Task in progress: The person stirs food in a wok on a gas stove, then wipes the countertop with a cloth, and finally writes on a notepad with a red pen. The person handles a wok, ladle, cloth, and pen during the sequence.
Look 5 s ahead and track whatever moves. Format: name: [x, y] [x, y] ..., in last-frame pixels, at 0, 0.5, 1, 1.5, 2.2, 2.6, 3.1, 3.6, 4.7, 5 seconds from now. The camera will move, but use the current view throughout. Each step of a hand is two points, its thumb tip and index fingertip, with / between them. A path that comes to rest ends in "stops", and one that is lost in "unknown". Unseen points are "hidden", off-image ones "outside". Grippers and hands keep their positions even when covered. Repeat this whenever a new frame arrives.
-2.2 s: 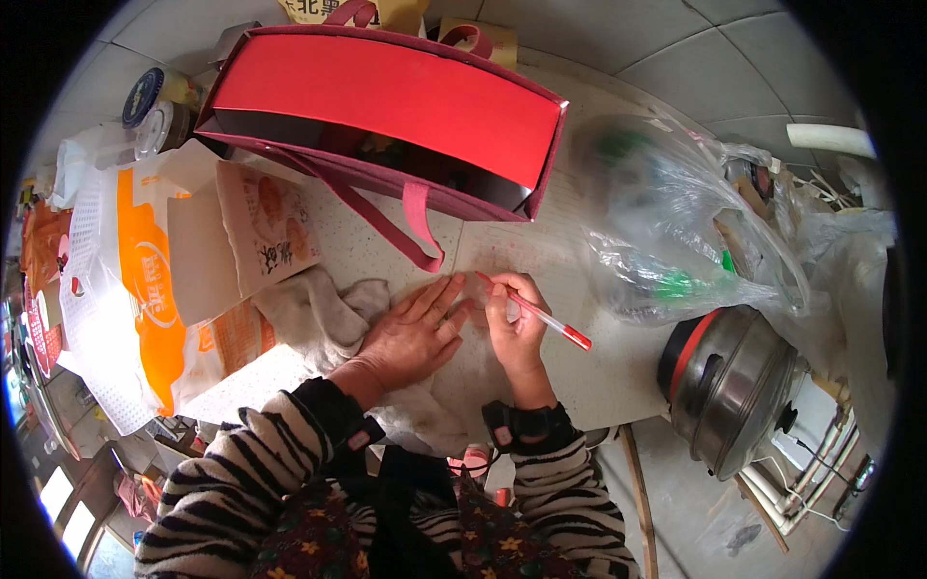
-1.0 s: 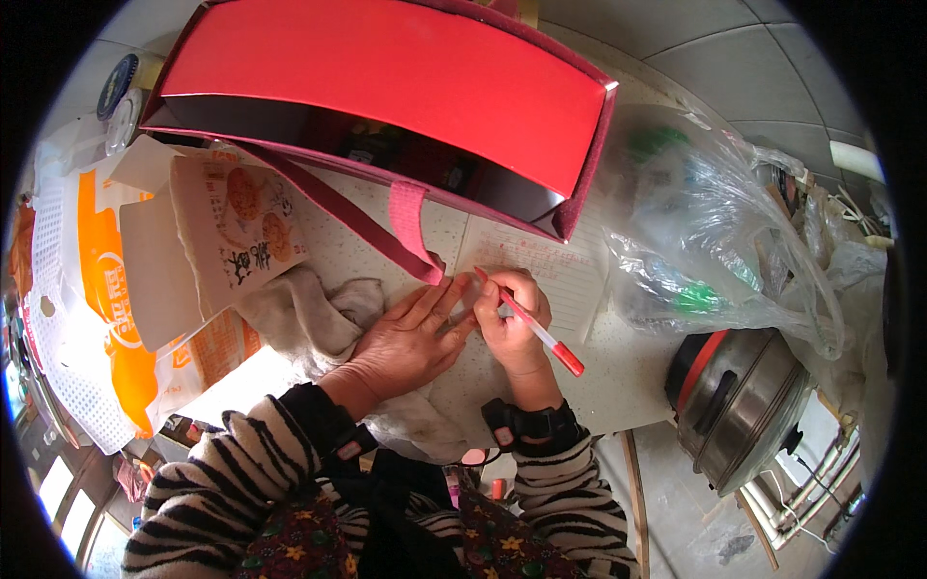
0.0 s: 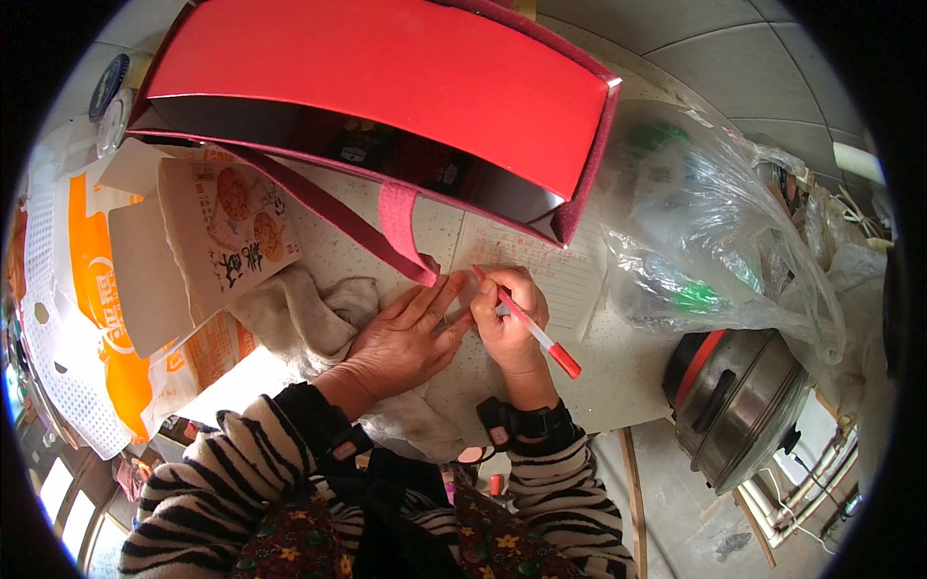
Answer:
red pen: [527, 321] [530, 321] [532, 321] [535, 321] [540, 324] [533, 323] [540, 324] stops
right hand: [481, 282]/[493, 275] [484, 282]/[494, 274] [487, 280]/[498, 273] [487, 277]/[499, 273] [494, 285]/[505, 278] [490, 284]/[501, 278] [495, 285]/[506, 279] stops

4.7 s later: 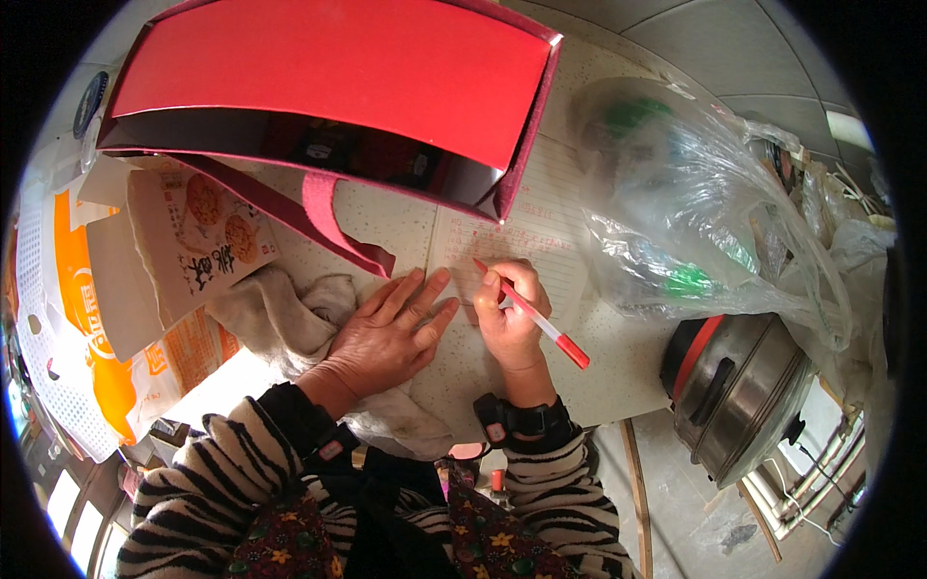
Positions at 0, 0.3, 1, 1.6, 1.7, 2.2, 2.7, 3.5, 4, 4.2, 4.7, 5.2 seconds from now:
red pen: [533, 314] [532, 313] [533, 316] [565, 308] [566, 309] [556, 313] [546, 315] [544, 317] [547, 318] [545, 317] [543, 319] [571, 337]
left hand: [428, 342]/[454, 303] [427, 342]/[454, 302] [427, 344]/[452, 302] [425, 339]/[448, 302] [424, 338]/[445, 302] [440, 325]/[466, 294] [443, 328]/[469, 297] [448, 329]/[472, 295] [447, 328]/[472, 294] [447, 328]/[472, 295] [446, 329]/[472, 297] [440, 327]/[468, 302]
right hand: [486, 276]/[496, 270] [483, 277]/[493, 271] [485, 277]/[495, 271] [509, 276]/[518, 272] [509, 275]/[518, 272] [499, 277]/[507, 271] [494, 275]/[504, 269] [496, 279]/[506, 271] [495, 278]/[504, 274] [496, 276]/[506, 271] [496, 274]/[507, 273] [516, 305]/[518, 306]

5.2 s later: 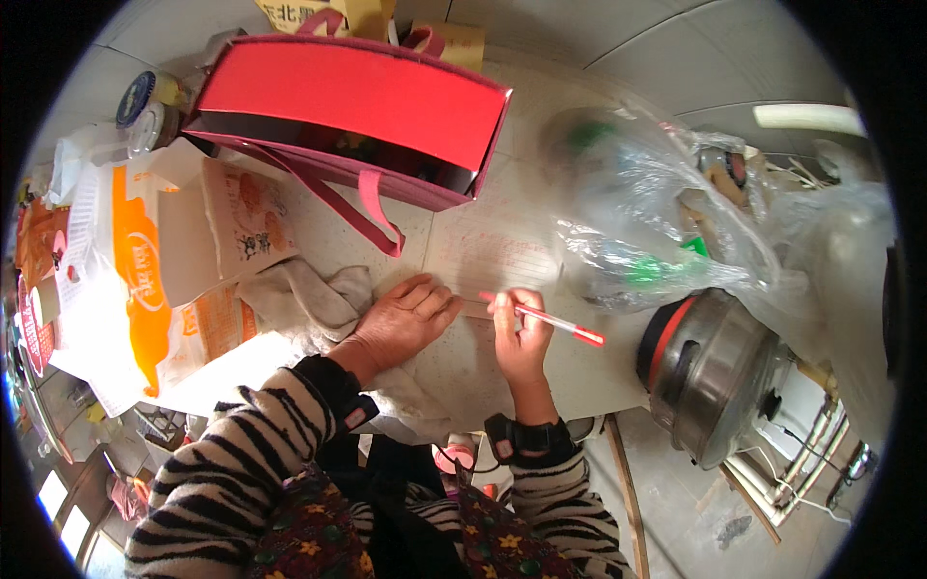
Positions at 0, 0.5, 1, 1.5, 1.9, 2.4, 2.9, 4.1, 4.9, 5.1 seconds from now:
red pen: [542, 316] [417, 312] [404, 317] [375, 247] [364, 253] [364, 253] [364, 253] hidden hidden hidden
grey-white wiping cloth: [333, 321] [333, 321] [333, 321] [333, 321] [333, 321] [348, 364] [338, 360] hidden hidden hidden
left hand: [434, 323]/[458, 300] [329, 363]/[339, 349] [284, 379]/[289, 367] [272, 385]/[275, 373] [255, 383]/[240, 385] [157, 373]/[166, 399] [163, 452]/[165, 457] [170, 514]/[165, 517] [111, 480]/[110, 479] [102, 473]/[104, 476]
right hand: [498, 299]/[500, 301] [436, 340]/[452, 333] [427, 334]/[445, 332] [407, 276]/[416, 260] [459, 380]/[466, 371] [368, 389]/[391, 400] [290, 383]/[314, 387] [84, 397]/[91, 394] [63, 392]/[69, 390] [55, 396]/[61, 395]

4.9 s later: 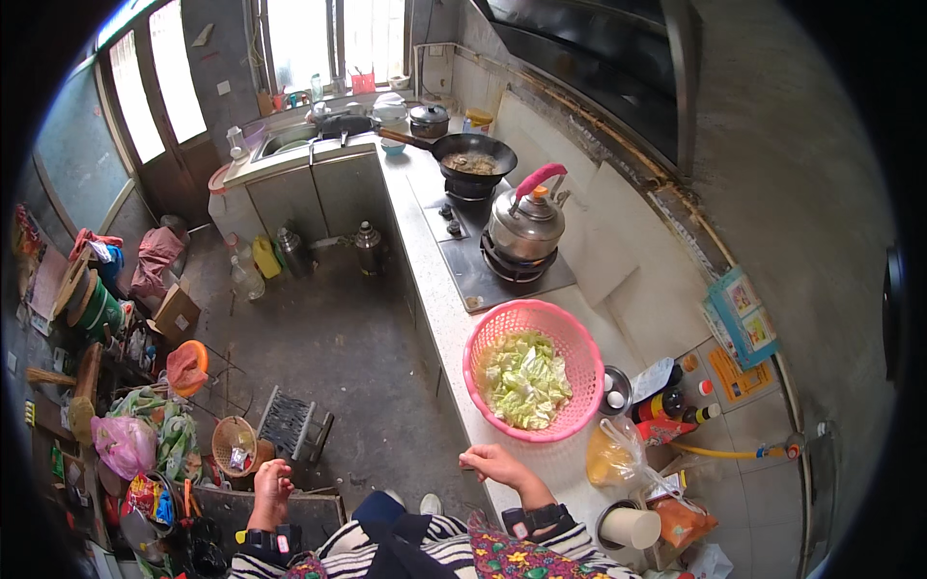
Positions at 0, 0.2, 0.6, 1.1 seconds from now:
left hand: [278, 465]/[278, 462] [269, 425]/[265, 428] [237, 335]/[228, 345] [209, 321]/[204, 329]
right hand: [460, 456]/[459, 465] [440, 422]/[439, 432] [394, 314]/[395, 324] [345, 222]/[349, 230]

